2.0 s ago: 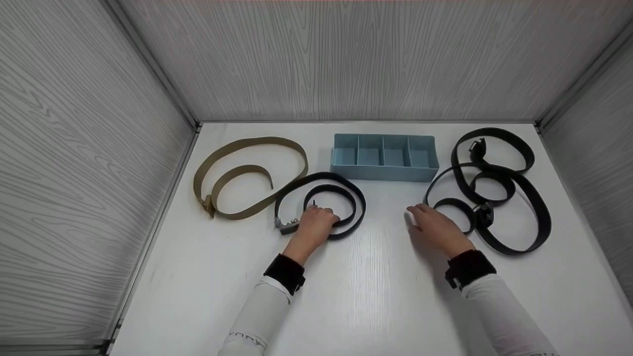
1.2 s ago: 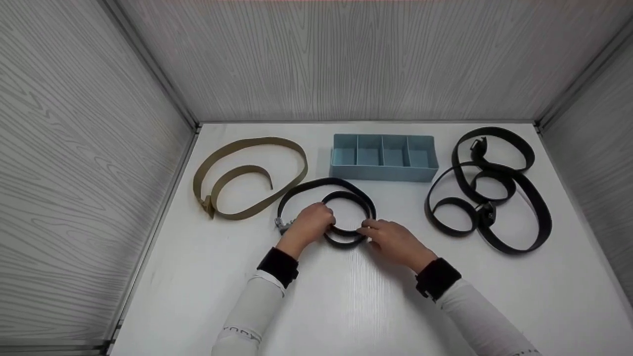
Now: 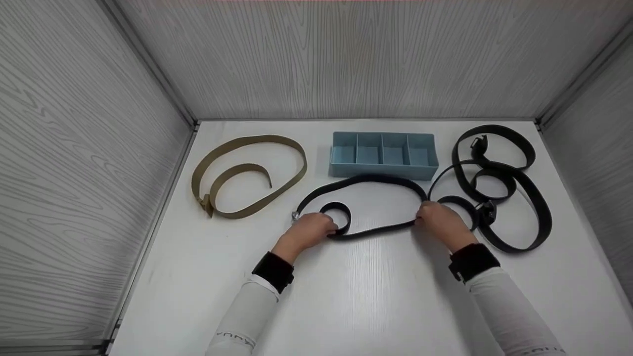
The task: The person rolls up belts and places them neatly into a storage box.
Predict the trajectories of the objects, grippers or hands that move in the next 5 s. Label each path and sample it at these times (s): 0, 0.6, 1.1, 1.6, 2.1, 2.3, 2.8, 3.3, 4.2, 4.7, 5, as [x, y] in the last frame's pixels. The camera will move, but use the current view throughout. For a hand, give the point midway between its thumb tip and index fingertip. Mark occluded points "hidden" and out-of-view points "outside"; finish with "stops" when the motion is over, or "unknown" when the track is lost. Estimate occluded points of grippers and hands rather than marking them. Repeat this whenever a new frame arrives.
left hand: [330, 230] [333, 233] [333, 233] [333, 231] [336, 237] [335, 236] [340, 232] stops
right hand: [414, 219] [400, 227] [373, 240] [387, 236] [387, 235] [389, 238] [360, 239] [357, 236] [360, 236] [359, 244] [365, 239]

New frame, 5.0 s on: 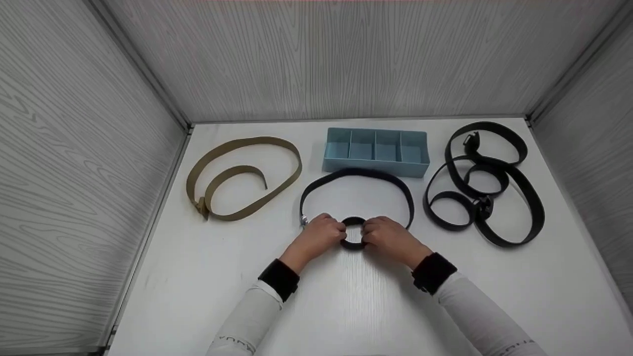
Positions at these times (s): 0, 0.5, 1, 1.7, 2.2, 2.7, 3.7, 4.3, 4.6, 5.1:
left hand: [336, 231] [337, 235] [336, 233] [338, 234] [339, 236] [338, 236] [339, 231] [341, 238] [342, 236] [347, 242]

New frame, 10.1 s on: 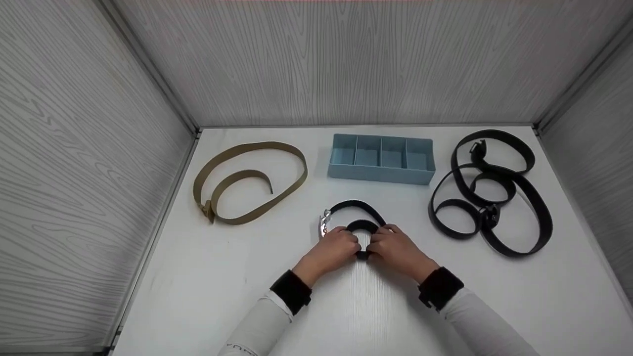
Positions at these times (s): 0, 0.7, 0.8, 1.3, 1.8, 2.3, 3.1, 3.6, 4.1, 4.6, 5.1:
right hand: [365, 250] [364, 251] [364, 253] [369, 247] [372, 240] [366, 246] [368, 244] [370, 242] [368, 243] [374, 237] [385, 241]

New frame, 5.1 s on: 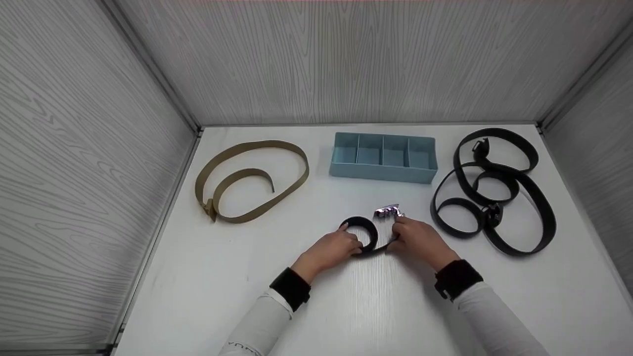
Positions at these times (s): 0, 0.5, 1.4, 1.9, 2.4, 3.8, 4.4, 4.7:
black belt with silver buckle: [367, 233] [368, 235] [363, 233] [362, 235] [363, 235] [367, 224] [374, 220] [389, 213]
left hand: [356, 247] [353, 253] [348, 246] [350, 248] [349, 247] [353, 208] [360, 196] [359, 187]
right hand: [387, 240] [380, 229] [371, 239] [367, 246] [372, 242] [373, 216] [376, 210] [387, 202]

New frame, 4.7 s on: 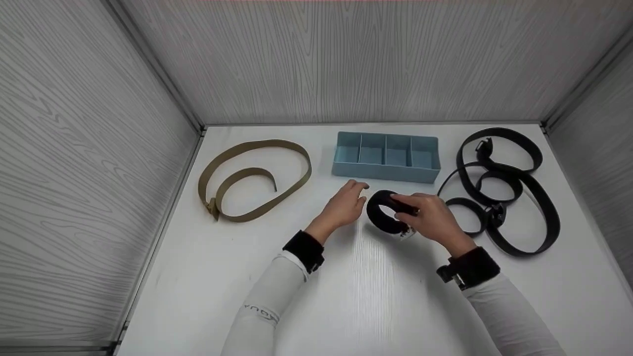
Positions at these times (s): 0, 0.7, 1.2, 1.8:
black belt with silver buckle: [391, 213] [402, 205] [418, 175] [419, 150]
blue four-compartment storage box: [386, 157] [386, 156] [381, 162] [373, 177]
left hand: [361, 186] [351, 171] [345, 185] [334, 202]
right hand: [389, 201] [401, 192] [420, 163] [421, 139]

